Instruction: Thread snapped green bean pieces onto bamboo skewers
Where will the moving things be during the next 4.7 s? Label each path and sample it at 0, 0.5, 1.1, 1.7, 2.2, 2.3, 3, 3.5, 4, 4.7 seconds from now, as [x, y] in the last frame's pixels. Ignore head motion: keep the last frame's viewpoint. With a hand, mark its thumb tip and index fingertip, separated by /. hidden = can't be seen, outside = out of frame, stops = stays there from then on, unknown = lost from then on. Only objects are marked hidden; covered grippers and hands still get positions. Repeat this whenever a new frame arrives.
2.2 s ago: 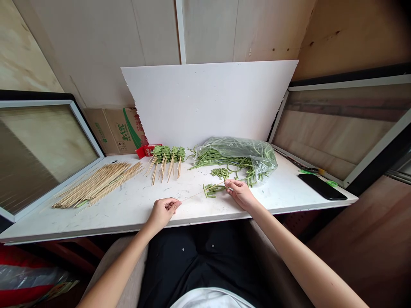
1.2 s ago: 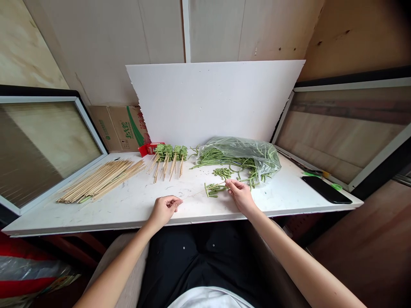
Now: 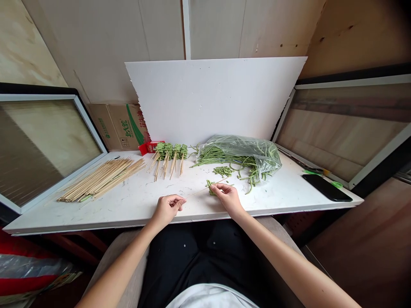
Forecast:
right hand: [212, 186]/[211, 190] [227, 178]/[224, 179] [230, 182]/[227, 185] [231, 177]/[229, 180] [231, 177]/[229, 178] [231, 177]/[229, 177] [230, 176]/[227, 177] [229, 177]/[227, 178] [229, 177]/[226, 178] [229, 178]/[227, 181]

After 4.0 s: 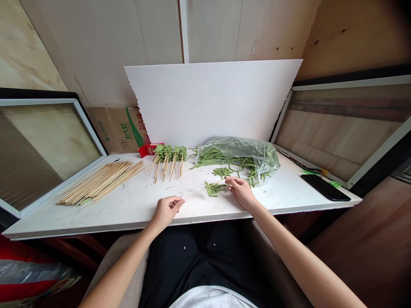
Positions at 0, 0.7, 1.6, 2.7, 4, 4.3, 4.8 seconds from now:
snapped green bean piece: [226, 181] [226, 181] [218, 186] [211, 186] hidden hidden hidden
snapped green bean piece: hidden hidden hidden [222, 187] [227, 180] stops
right hand: [228, 178]/[225, 179] [228, 179]/[226, 182] [218, 185]/[218, 189] [223, 188]/[222, 188] [229, 179]/[228, 179] stops

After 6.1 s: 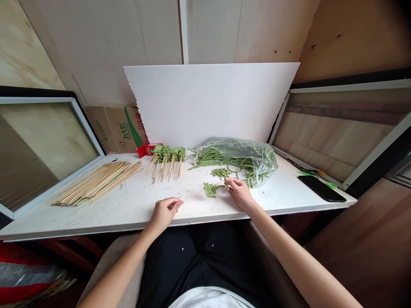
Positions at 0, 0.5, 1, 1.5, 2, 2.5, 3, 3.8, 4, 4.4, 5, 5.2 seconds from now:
thin skewer with green bean pieces: [207, 189] [207, 190] [208, 190] [209, 190] [209, 190] [209, 191] [204, 182] [186, 186] stops
snapped green bean piece: [225, 181] [224, 183] [216, 185] [215, 186] [214, 187] [212, 189] [206, 180] hidden hidden hidden hidden hidden
left hand: [182, 202]/[182, 206] [181, 202]/[181, 206] [183, 203]/[182, 207] [183, 203]/[183, 206] [183, 202]/[182, 205] [183, 203]/[183, 206] [180, 198]/[180, 202] [163, 196]/[162, 197] [181, 197]/[183, 194] [261, 231]/[251, 229] [237, 220]/[232, 217] [278, 250]/[266, 233]
right hand: [226, 179]/[225, 181] [225, 180]/[223, 183] [219, 185]/[219, 188] [215, 188]/[216, 192] [217, 186]/[215, 188] [214, 188]/[213, 190] [217, 189]/[215, 187] [208, 198]/[205, 198] [200, 201]/[200, 202] [180, 206]/[183, 211] [179, 203]/[184, 210] [173, 210]/[177, 213]

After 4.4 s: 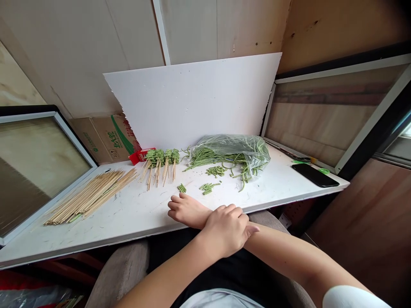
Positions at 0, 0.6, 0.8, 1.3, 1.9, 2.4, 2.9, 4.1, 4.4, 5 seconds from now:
thin skewer with green bean pieces: [181, 188] [181, 188] [181, 188] [181, 188] [181, 188] [181, 188] [181, 188] [181, 188] [183, 185] [193, 192]
left hand: [255, 226]/[246, 226] [231, 218]/[226, 216] [273, 244]/[261, 227] [241, 251]/[235, 237] [242, 224]/[231, 225] [253, 239]/[249, 222] [239, 240]/[245, 235] [164, 201]/[165, 204] [162, 198]/[164, 199] [169, 204]/[172, 206]
right hand: [175, 211]/[178, 215] [174, 207]/[180, 214] [168, 215]/[172, 218] [165, 228]/[171, 235] [176, 208]/[184, 216] [174, 211]/[179, 216] [176, 208]/[180, 211] [211, 179]/[210, 179] [215, 176]/[213, 178] [213, 183]/[212, 181]

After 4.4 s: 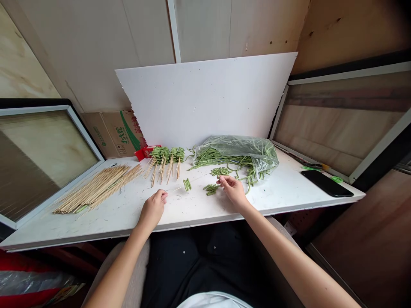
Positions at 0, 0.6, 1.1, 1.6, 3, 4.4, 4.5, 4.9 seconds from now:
thin skewer with green bean pieces: [187, 184] [196, 192] [195, 192] [195, 192] [198, 190] [192, 186] [193, 187] [194, 190]
snapped green bean piece: [218, 179] [217, 182] [215, 182] [215, 182] [218, 181] [198, 183] hidden hidden
left hand: [165, 196]/[168, 197] [172, 202]/[175, 204] stops
right hand: [220, 177]/[217, 180] [218, 184]/[217, 182] [216, 184]/[216, 184] [216, 185]/[215, 184] [218, 181]/[217, 183] [212, 186]/[212, 186] [212, 190]/[210, 187] [213, 192]/[211, 195]

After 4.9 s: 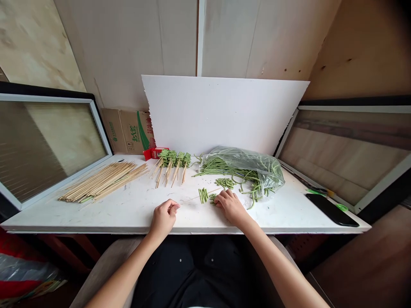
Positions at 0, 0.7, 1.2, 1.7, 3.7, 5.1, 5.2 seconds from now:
snapped green bean piece: [214, 200] [225, 189] [229, 186] [244, 175] [150, 265] [165, 235] [155, 252]
left hand: [177, 203]/[179, 207] [178, 204]/[180, 207] [177, 204]/[179, 207] [177, 205]/[179, 207] [259, 251]/[283, 294] [241, 232]/[249, 268] [244, 238]/[259, 279]
right hand: [219, 200]/[216, 202] [225, 190]/[224, 189] [229, 186]/[228, 185] [244, 176]/[242, 175] [162, 273]/[160, 266] [172, 245]/[168, 238] [167, 256]/[162, 247]

